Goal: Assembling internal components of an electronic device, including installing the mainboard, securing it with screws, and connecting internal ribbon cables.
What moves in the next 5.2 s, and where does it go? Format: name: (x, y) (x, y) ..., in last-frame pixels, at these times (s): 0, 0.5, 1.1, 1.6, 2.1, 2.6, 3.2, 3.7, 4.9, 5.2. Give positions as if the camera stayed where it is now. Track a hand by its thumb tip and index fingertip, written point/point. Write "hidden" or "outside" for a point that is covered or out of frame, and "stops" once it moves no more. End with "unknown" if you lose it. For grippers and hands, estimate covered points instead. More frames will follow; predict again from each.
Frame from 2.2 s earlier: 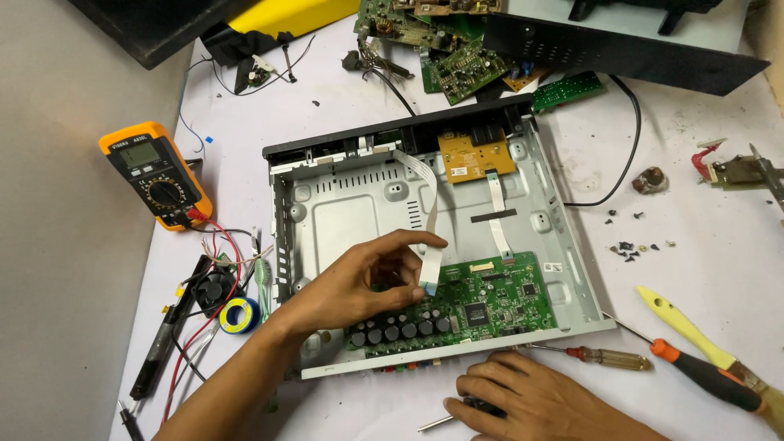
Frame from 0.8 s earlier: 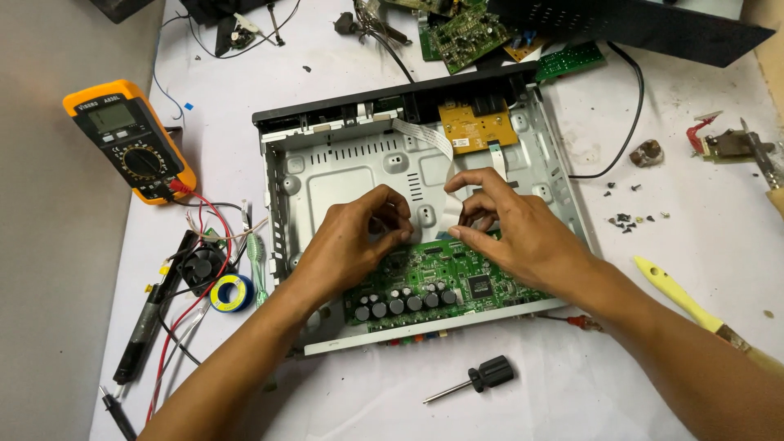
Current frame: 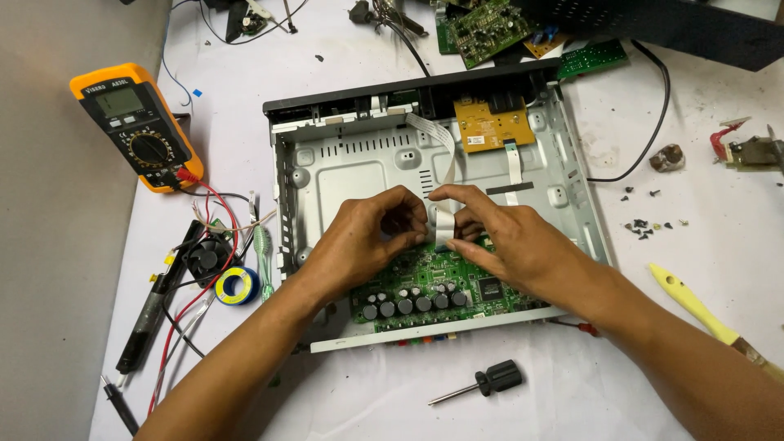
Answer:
long white ribbon cable: (446, 184) (446, 181) (446, 177) (435, 183) (384, 180) (370, 201) (375, 186) (413, 199) (413, 195) (412, 193)
left hand: (422, 242)/(424, 220) (428, 251)/(432, 224) (439, 256)/(433, 221) (384, 262)/(408, 210) (309, 241)/(354, 208) (317, 287)/(312, 280) (335, 269)/(339, 244) (339, 254)/(315, 257) (345, 247)/(324, 234) (347, 247)/(325, 236)
right hand: (458, 247)/(441, 193) (456, 249)/(438, 192) (451, 253)/(434, 197) (464, 230)/(450, 191) (564, 152)/(558, 129) (549, 175)/(547, 150) (569, 169)/(572, 136) outside outside outside

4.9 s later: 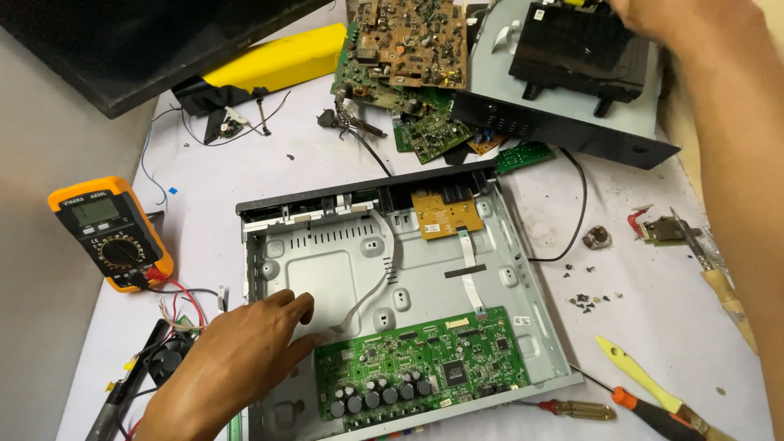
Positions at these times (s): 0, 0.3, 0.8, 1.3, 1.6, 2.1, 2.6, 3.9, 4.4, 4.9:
long white ribbon cable: (381, 284) (380, 283) (384, 285) (384, 286) (383, 287) (381, 292) (380, 292) hidden (330, 355) (330, 355)
black optical disc drive: (579, 51) (579, 51) (579, 51) (579, 51) (579, 56) (584, 35) (612, 11) (466, 334) (461, 317) (463, 309)
green power board with yellow transformer: (584, 4) outside outside (601, 40) stops
left hand: (317, 341)/(296, 328) (318, 341)/(296, 331) (324, 343)/(302, 329) (326, 342)/(305, 324) (327, 344)/(309, 320) (328, 343)/(311, 318) (323, 341)/(306, 317) (411, 355)/(411, 295) (441, 374)/(406, 297) (434, 356)/(430, 303)
right hand: outside outside outside (573, 76)/(584, 28) (577, 106)/(578, 27) (609, 38)/(607, 7) outside (553, 308)/(524, 291) (509, 388)/(506, 292) (518, 356)/(495, 303)

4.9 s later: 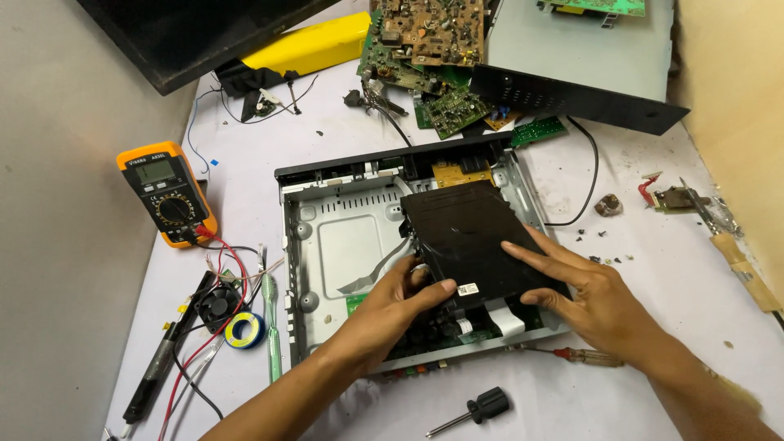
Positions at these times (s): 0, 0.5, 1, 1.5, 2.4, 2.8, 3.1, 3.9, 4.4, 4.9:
long white ribbon cable: (390, 258) (412, 215) (374, 225) (373, 234) (370, 243) (374, 243) (373, 245) (389, 226) stops
black optical disc drive: (478, 245) (523, 208) (492, 230) (475, 215) (472, 217) (471, 218) (469, 219) (472, 213) stops
left hand: (453, 281)/(447, 249) (432, 261)/(421, 231) (367, 250)/(368, 224) (362, 252)/(366, 234) (361, 259)/(369, 238) (360, 268)/(368, 239) (358, 273)/(366, 242) (436, 294)/(425, 237) (426, 281)/(427, 239) (423, 274)/(427, 239)
right hand: (528, 295)/(507, 249) (588, 258)/(573, 216) (550, 276)/(532, 239) (525, 258)/(510, 221) (517, 264)/(506, 225) (519, 271)/(505, 222) (508, 271)/(504, 220) (511, 266)/(511, 218) (511, 268)/(511, 216) (506, 269)/(507, 212)

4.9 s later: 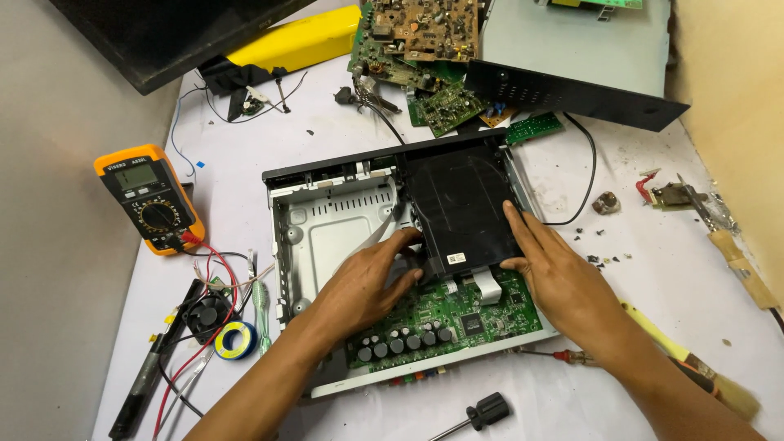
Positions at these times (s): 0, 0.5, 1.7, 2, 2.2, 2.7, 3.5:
left hand: (417, 276)/(420, 240) (419, 282)/(417, 235) (419, 284)/(409, 227) (418, 285)/(410, 231) (418, 283)/(411, 229) (416, 284)/(415, 229) (399, 258)/(408, 220)
right hand: (501, 269)/(502, 211) (502, 264)/(505, 206) (499, 263)/(508, 213) (498, 262)/(507, 215) (499, 261)/(509, 217) (503, 264)/(511, 223) (517, 266)/(525, 232)

